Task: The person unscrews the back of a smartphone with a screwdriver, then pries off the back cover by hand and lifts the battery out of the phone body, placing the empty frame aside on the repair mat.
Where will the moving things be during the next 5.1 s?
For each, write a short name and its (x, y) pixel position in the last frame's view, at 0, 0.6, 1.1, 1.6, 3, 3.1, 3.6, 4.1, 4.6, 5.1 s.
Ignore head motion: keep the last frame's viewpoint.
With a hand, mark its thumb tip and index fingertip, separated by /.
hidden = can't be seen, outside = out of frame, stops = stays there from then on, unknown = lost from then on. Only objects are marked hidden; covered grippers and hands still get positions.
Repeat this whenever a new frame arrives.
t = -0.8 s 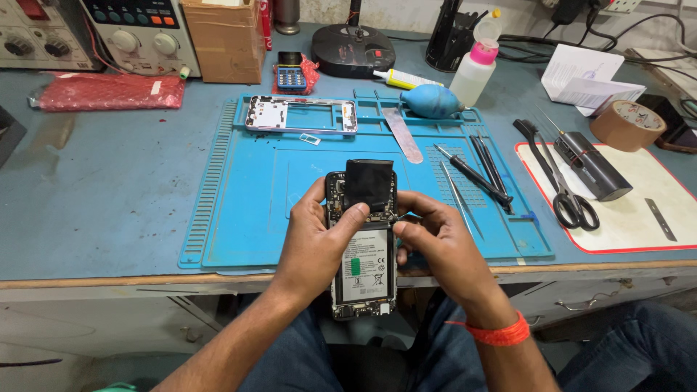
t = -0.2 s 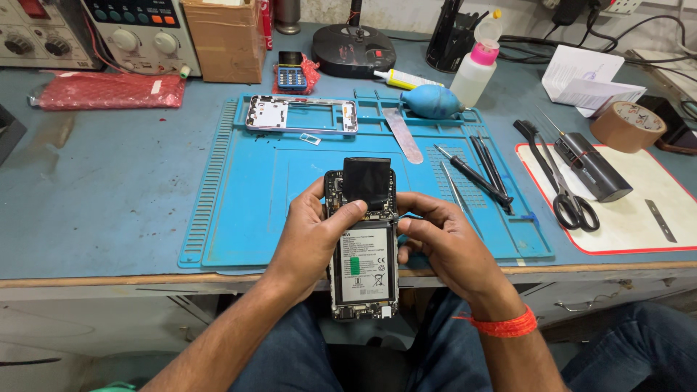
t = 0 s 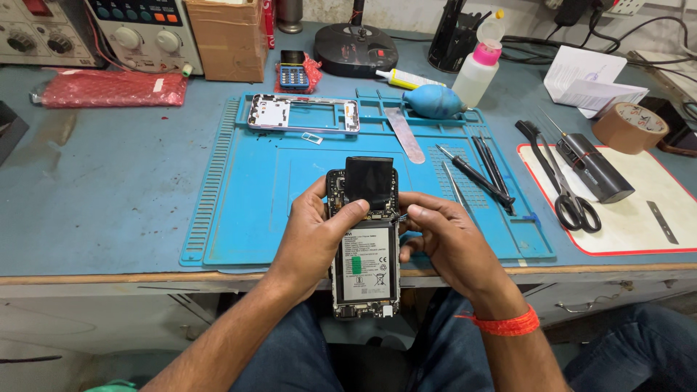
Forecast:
left hand: (365, 203)/(370, 187) (367, 206)/(371, 188) (371, 207)/(373, 191) (376, 216)/(371, 189) (374, 215)/(361, 172) (376, 214)/(362, 170) (382, 222)/(362, 170) (382, 222)/(365, 165) (379, 220)/(359, 165) (383, 216)/(361, 169)
right hand: (413, 210)/(385, 199) (399, 221)/(382, 201) (390, 224)/(380, 207) (391, 223)/(378, 197) (387, 217)/(373, 201) (388, 218)/(373, 204) (398, 218)/(378, 201) (392, 213)/(378, 204) (389, 214)/(377, 202) (390, 220)/(377, 203)

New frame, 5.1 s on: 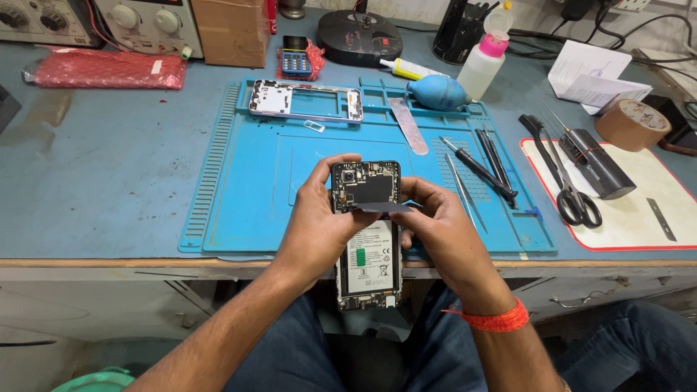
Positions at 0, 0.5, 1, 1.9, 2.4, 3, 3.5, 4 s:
opened smartphone with exposed battery: (367, 235) (368, 236) (368, 237) (368, 236) (368, 236) (371, 234) (381, 215) (381, 219)
left hand: (384, 207)/(363, 159) (383, 209)/(364, 160) (385, 207)/(364, 158) (376, 213)/(358, 153) (374, 202)/(359, 154) (358, 204)/(349, 147) (376, 215)/(377, 174) (374, 216)/(382, 189)
right hand: (391, 212)/(378, 195) (389, 208)/(379, 195) (386, 207)/(380, 196) (383, 202)/(379, 195) (388, 206)/(379, 192) (391, 201)/(382, 187) (435, 176)/(415, 171) (401, 194)/(398, 173)

